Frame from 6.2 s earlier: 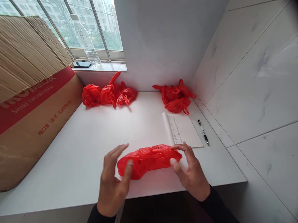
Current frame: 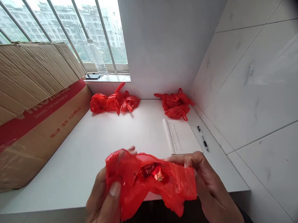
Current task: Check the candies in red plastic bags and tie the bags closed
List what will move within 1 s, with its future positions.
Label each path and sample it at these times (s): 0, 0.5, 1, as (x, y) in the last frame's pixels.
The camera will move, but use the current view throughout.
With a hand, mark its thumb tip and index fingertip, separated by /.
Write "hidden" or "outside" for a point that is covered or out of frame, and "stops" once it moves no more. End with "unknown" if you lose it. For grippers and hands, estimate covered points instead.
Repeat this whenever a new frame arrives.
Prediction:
red plastic bag of candies: (150, 180) (158, 175) (158, 174)
right hand: (190, 170)/(183, 175) (176, 151)/(173, 157) (169, 158)/(165, 150)

